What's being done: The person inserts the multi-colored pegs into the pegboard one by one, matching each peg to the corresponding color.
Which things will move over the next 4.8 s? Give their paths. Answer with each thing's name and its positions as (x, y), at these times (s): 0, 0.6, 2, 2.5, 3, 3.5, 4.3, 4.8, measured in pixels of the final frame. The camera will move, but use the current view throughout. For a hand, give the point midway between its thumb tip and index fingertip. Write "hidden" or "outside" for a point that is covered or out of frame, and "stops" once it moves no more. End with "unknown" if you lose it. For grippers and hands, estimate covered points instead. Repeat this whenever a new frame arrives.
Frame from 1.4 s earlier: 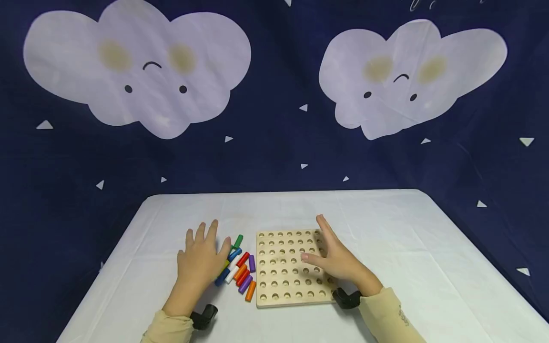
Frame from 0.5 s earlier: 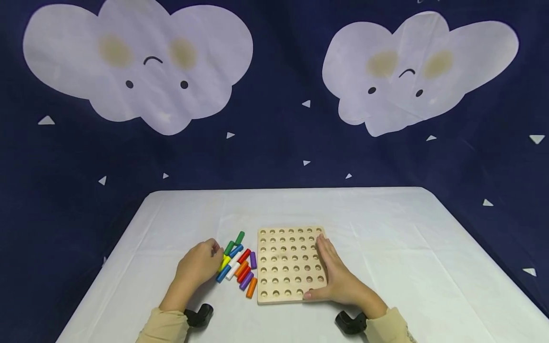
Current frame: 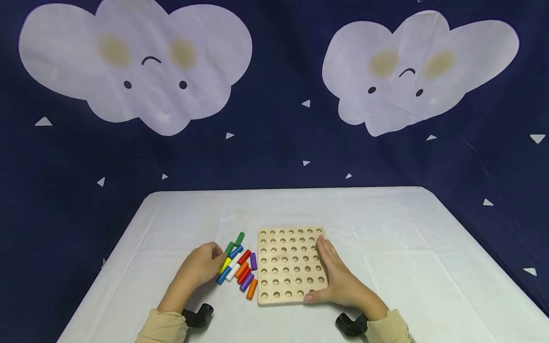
yellow peg: hidden (221, 259) (227, 236) (246, 224) (271, 221) (272, 224) (273, 226) (272, 229)
left hand: (223, 258) (219, 265) (229, 240) (250, 228) (274, 225) (275, 227) (276, 230) (266, 225)

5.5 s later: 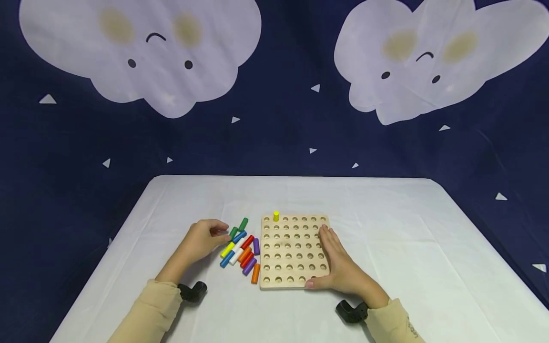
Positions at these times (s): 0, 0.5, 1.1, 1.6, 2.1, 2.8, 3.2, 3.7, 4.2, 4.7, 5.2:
yellow peg: (227, 250) (227, 250) (226, 249) (216, 244) (215, 234) (214, 230) (215, 227) (222, 218) (245, 209) (264, 210) (265, 213)
left hand: (230, 234) (227, 250) (227, 254) (216, 250) (214, 240) (213, 235) (215, 231) (223, 223) (247, 212) (266, 214) (268, 217)

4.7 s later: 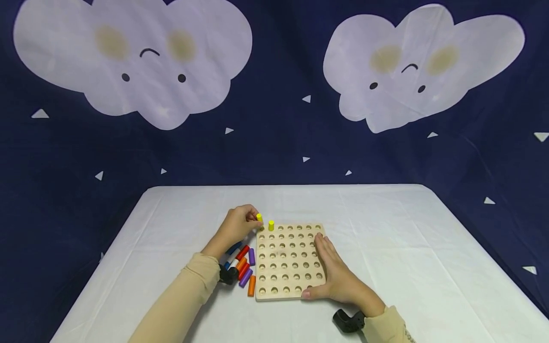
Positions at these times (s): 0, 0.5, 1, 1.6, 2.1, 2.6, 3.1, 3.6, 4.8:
green peg: (238, 234) (238, 234) (238, 234) (238, 234) (238, 234) (239, 230) (244, 230) (242, 233) (249, 222)
left hand: (261, 222) (262, 226) (263, 228) (263, 227) (239, 223) (240, 231) (246, 233) (244, 235) (252, 225)

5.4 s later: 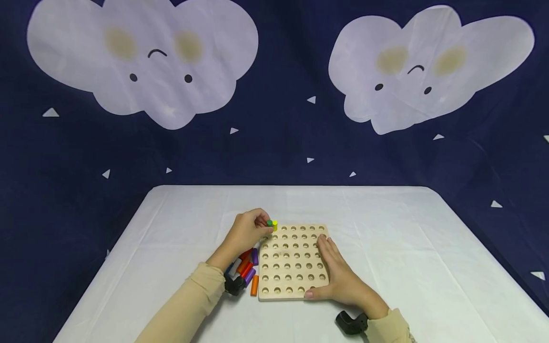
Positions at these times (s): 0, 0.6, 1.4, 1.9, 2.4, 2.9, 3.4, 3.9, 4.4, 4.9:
green peg: (269, 224) (275, 229) stops
left hand: (272, 228) (277, 233) (277, 236) (248, 228) (232, 241) (232, 246) (228, 245) (228, 244) (229, 243) (232, 238)

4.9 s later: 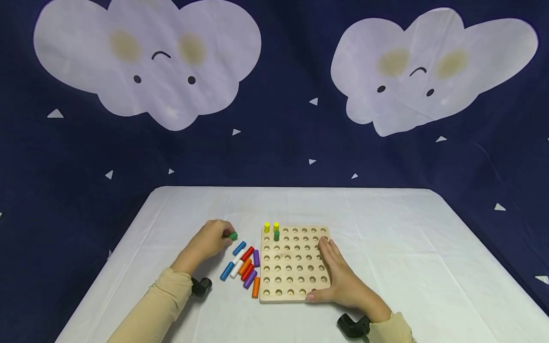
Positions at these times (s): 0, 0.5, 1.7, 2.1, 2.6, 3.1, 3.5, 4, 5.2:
green peg: (233, 236) (241, 231) (267, 234) stops
left hand: (234, 239) (243, 236) (269, 239) (268, 238) (244, 240) (241, 247) (235, 249) (231, 248) (235, 245)

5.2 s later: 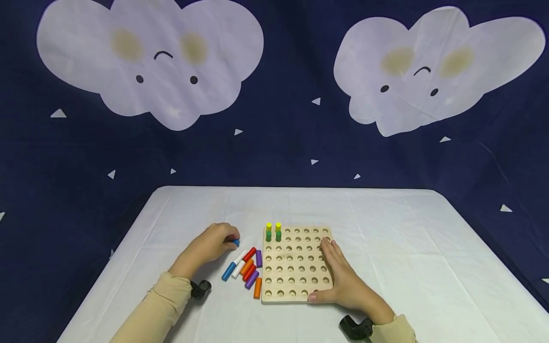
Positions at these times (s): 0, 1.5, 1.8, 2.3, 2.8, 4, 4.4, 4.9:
blue peg: (235, 242) (278, 239) (278, 239) (278, 242) stops
blue peg: (228, 272) hidden hidden hidden hidden (230, 267) (226, 268) (224, 256)
left hand: (237, 245) (279, 242) (281, 242) (280, 246) (281, 246) (232, 273) (226, 274) (223, 261)

